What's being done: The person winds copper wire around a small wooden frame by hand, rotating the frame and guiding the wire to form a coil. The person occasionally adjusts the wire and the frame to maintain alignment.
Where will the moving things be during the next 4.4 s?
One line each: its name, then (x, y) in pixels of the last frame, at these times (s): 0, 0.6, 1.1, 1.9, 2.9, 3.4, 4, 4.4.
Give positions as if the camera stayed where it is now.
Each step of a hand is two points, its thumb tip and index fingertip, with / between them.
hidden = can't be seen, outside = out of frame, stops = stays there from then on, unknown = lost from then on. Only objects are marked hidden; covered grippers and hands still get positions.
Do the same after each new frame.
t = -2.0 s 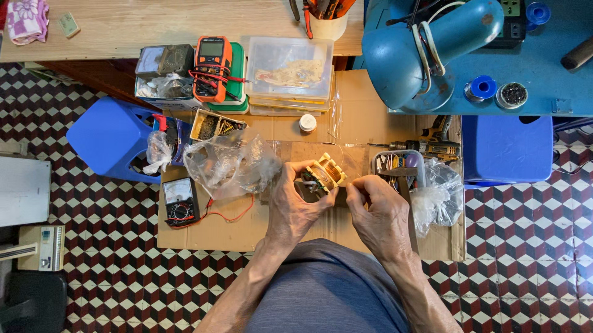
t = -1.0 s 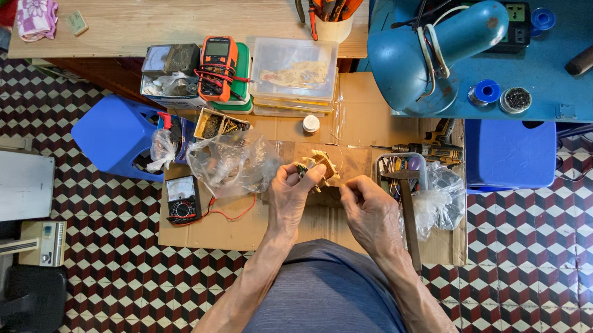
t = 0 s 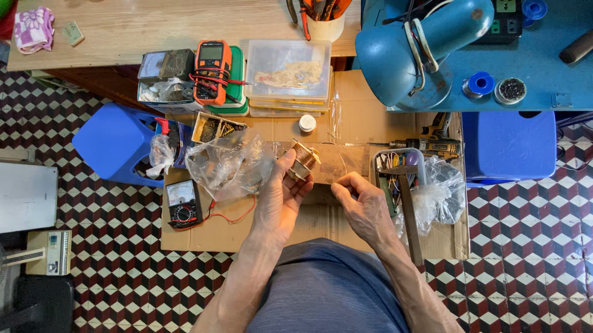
small coil frame wound with copper wire: (302, 162) (311, 168) (327, 201) (328, 189) (328, 191) (321, 184) (314, 169) (313, 131)
left hand: (288, 156)/(296, 157) (290, 163)/(303, 167) (335, 221)/(319, 188) (327, 213)/(320, 182) (337, 208)/(322, 176) (336, 195)/(310, 172) (319, 175)/(310, 154) (312, 139)/(295, 109)
right hand: (336, 187)/(338, 192) (330, 170)/(331, 175) (338, 171)/(339, 168) (348, 187)/(353, 186) (349, 188)/(354, 186) (345, 190)/(350, 189) (341, 186)/(345, 185) (336, 154)/(340, 155)

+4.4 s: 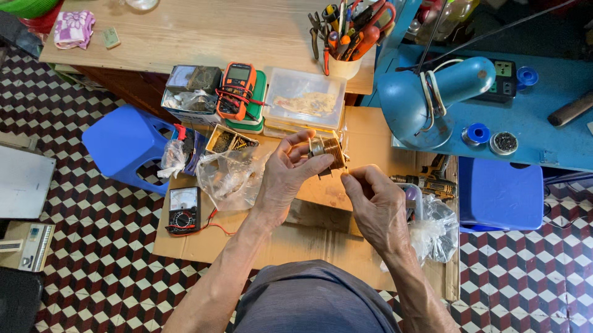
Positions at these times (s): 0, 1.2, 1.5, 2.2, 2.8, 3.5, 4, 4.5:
small coil frame wound with copper wire: (327, 154) (320, 195) (321, 194) (312, 182) (306, 178) (310, 185) (304, 188) (299, 199)
left hand: (326, 160)/(312, 132) (323, 217)/(318, 174) (323, 218)/(317, 177) (320, 204)/(306, 170) (310, 191)/(298, 167) (308, 188)/(302, 172) (286, 179)/(301, 182) (286, 183)/(313, 187)
right hand: (346, 177)/(349, 179) (340, 169)/(341, 163) (345, 180)/(346, 173) (341, 213)/(343, 208) (333, 215)/(334, 211) (331, 216)/(331, 213) (327, 212)/(326, 209) (331, 202)/(330, 197)

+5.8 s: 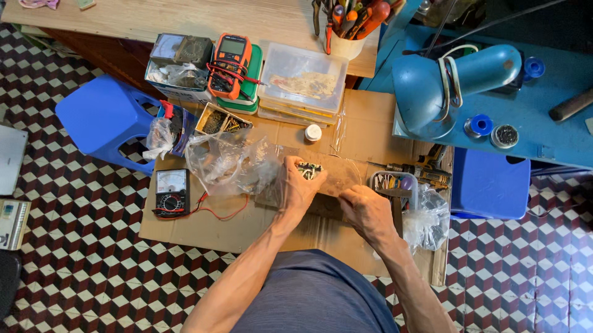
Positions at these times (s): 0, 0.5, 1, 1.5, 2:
left hand: (328, 169)/(300, 158) (343, 156)/(305, 153) (259, 160)/(300, 151) (268, 130)/(297, 120) (291, 153)/(307, 172)
right hand: (342, 201)/(342, 197) (359, 195)/(360, 192) (319, 214)/(326, 172) (295, 185)/(283, 157) (335, 175)/(333, 190)

